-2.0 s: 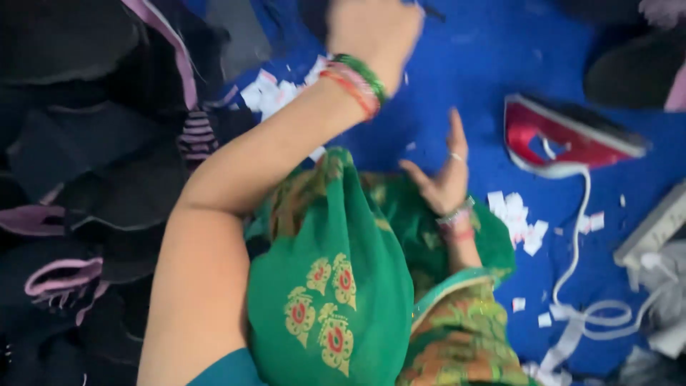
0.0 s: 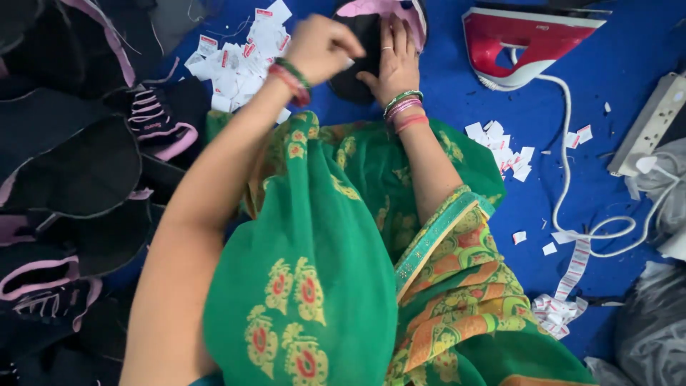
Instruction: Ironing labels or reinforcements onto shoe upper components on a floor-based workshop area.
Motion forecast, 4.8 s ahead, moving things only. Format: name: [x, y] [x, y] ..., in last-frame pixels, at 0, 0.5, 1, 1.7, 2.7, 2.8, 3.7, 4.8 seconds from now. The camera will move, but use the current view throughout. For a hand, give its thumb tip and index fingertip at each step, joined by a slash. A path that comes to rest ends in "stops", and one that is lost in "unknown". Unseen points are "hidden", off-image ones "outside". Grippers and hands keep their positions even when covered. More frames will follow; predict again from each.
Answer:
red and white electric iron: [525, 45] [525, 45] [525, 45] [525, 45] [525, 45] [519, 45] [400, 57] [415, 54]
black shoe upper with pink lining: [370, 48] [376, 47] [378, 49] [370, 49] [378, 43] [380, 40] [367, 35] [375, 28]
right hand: [360, 77]/[386, 14] [365, 75]/[390, 19] [366, 78]/[386, 17] [366, 79]/[383, 9] [464, 75]/[491, 76] [495, 63]/[530, 68] [377, 23]/outside [399, 28]/[425, 5]

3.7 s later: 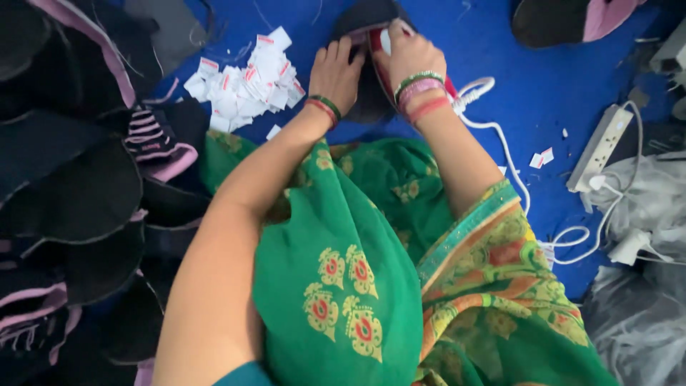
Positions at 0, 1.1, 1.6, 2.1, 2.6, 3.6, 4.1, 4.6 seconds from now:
red and white electric iron: [413, 75] [424, 75] [405, 68] [456, 104] [498, 106] [517, 86] [524, 79] [524, 79]
black shoe upper with pink lining: [367, 59] [374, 54] [370, 57] [381, 47] outside hidden hidden hidden
left hand: [353, 69]/[362, 44] [343, 68]/[351, 18] [343, 65]/[356, 15] [348, 34]/outside outside unknown
right hand: [378, 49]/[399, 26] [396, 54]/[419, 37] [382, 49]/[399, 17] [436, 89]/[456, 63] [498, 109]/[519, 95] [485, 104]/[499, 92] [432, 127]/[453, 105] [384, 113]/[384, 102]

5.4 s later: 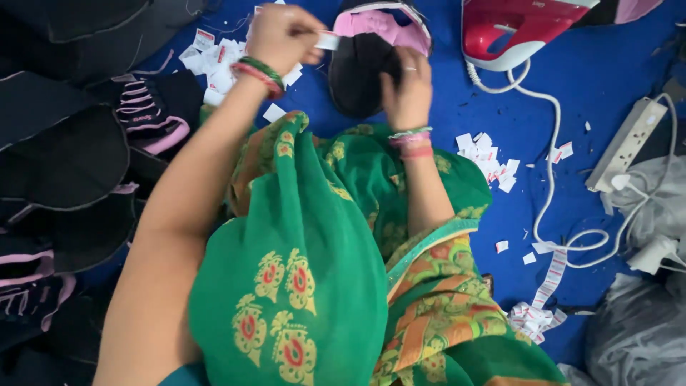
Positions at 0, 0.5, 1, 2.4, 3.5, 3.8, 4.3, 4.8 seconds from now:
red and white electric iron: [517, 30] [517, 30] [517, 30] [517, 30] [415, 71] [410, 70] [403, 56] [392, 58]
black shoe upper with pink lining: [373, 56] [383, 41] [379, 40] [380, 43] [372, 37] [370, 42] [372, 30] [362, 35]
small white label: [327, 41] [387, 13] [378, 16] stops
left hand: [322, 41]/[322, 35] [379, 9]/[384, 2] [368, 36]/[374, 20] [363, 48]/[370, 20] [354, 45]/[364, 21] [349, 63]/[351, 27] [345, 52]/outside [337, 55]/outside
right hand: [387, 75]/[400, 51] [368, 78]/[390, 33] [364, 80]/[384, 27] [466, 88]/[490, 90] [402, 50]/[420, 17] [400, 44]/[419, 15] [392, 47]/[404, 12] [383, 37]/[400, 6]

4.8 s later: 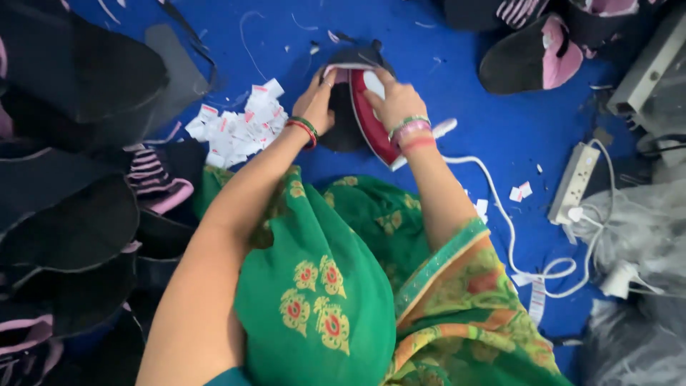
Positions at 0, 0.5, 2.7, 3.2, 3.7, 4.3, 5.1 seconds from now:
red and white electric iron: [375, 113] [389, 129] [487, 97] stops
black shoe upper with pink lining: [88, 64] [88, 64] [39, 43] [260, 94] [384, 123] [375, 121] [379, 121]
left hand: [326, 113]/[336, 67] [324, 109]/[333, 65] outside unknown
right hand: [366, 97]/[377, 73] [371, 112]/[385, 90] [405, 138]/[406, 130] [382, 150]/[381, 127] [378, 154]/[388, 147] [504, 205]/[509, 202] [500, 186]/[499, 183]

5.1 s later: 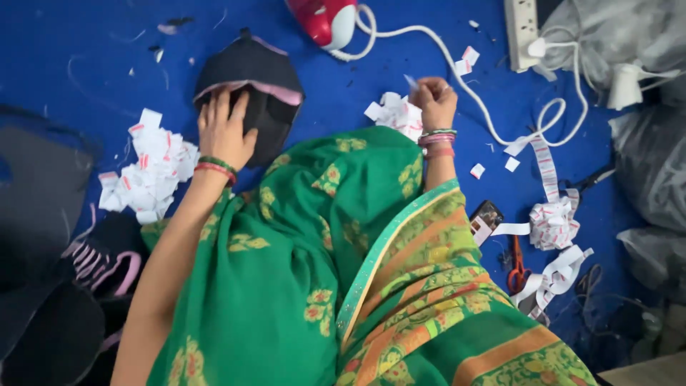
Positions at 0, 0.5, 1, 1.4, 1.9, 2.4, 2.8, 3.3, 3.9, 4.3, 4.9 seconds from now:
red and white electric iron: [324, 19] [324, 19] [324, 19] [324, 19] [324, 19] [324, 19] [324, 19] [324, 19] [324, 19] [320, 19] [255, 88]
black shoe upper with pink lining: [252, 99] [237, 96] [237, 89] [237, 98] [234, 91] [228, 86] [227, 86] [233, 82] [232, 76] [235, 79] [228, 79]
small white label: [411, 83] [330, 73] [294, 104] [213, 118] [201, 75] [195, 74] [192, 71] stops
left hand: [256, 131]/[245, 91] [257, 129]/[262, 115] [263, 122]/[264, 111] [231, 108]/[233, 105] [214, 68]/[211, 58] [212, 79]/[206, 69] [212, 88]/[216, 63] [218, 92]/[218, 64] [215, 87]/[217, 59] [215, 84]/[218, 58] [216, 90]/[215, 66]
right hand: [422, 89]/[420, 86] [340, 77]/[344, 70] [305, 104]/[314, 89] [255, 107]/[248, 81] [246, 101]/[230, 78] [249, 96]/[223, 69] [250, 94]/[227, 66] [257, 84]/[231, 58] [274, 88]/[263, 68] [329, 44]/[349, 32] [238, 92]/[236, 57]

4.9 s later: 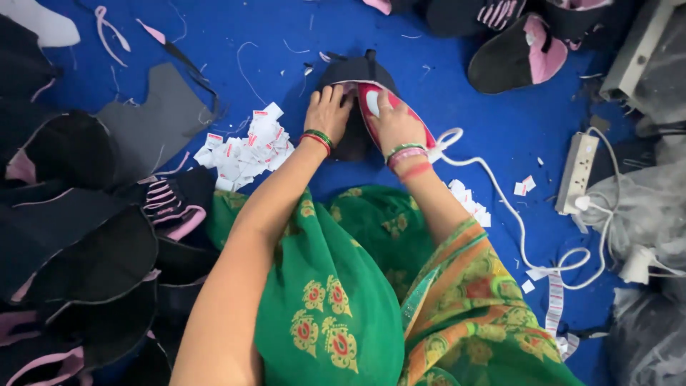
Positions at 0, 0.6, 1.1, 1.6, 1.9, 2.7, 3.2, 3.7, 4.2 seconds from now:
red and white electric iron: [391, 120] [392, 124] [380, 124] [374, 124] [388, 134] [400, 140] [396, 119] [459, 77] [468, 99]
black shoe upper with pink lining: [355, 105] [354, 97] [354, 101] [351, 101] [347, 102] [346, 99] [355, 92] [344, 96] [350, 110]
left hand: [342, 108]/[350, 91] [337, 116]/[343, 88] [336, 110]/[345, 91] [333, 111]/[341, 92] [331, 105]/[342, 83] [325, 120]/[334, 95] [337, 105]/[347, 76] [335, 119]/[334, 88] [352, 116]/[350, 97]
right hand: [369, 117]/[381, 92] [383, 109]/[398, 87] [370, 105]/[381, 81] [363, 99]/[377, 81] [371, 108]/[385, 89] [373, 117]/[381, 97] [376, 108]/[378, 89] [448, 82]/[470, 72] [453, 104]/[476, 99]

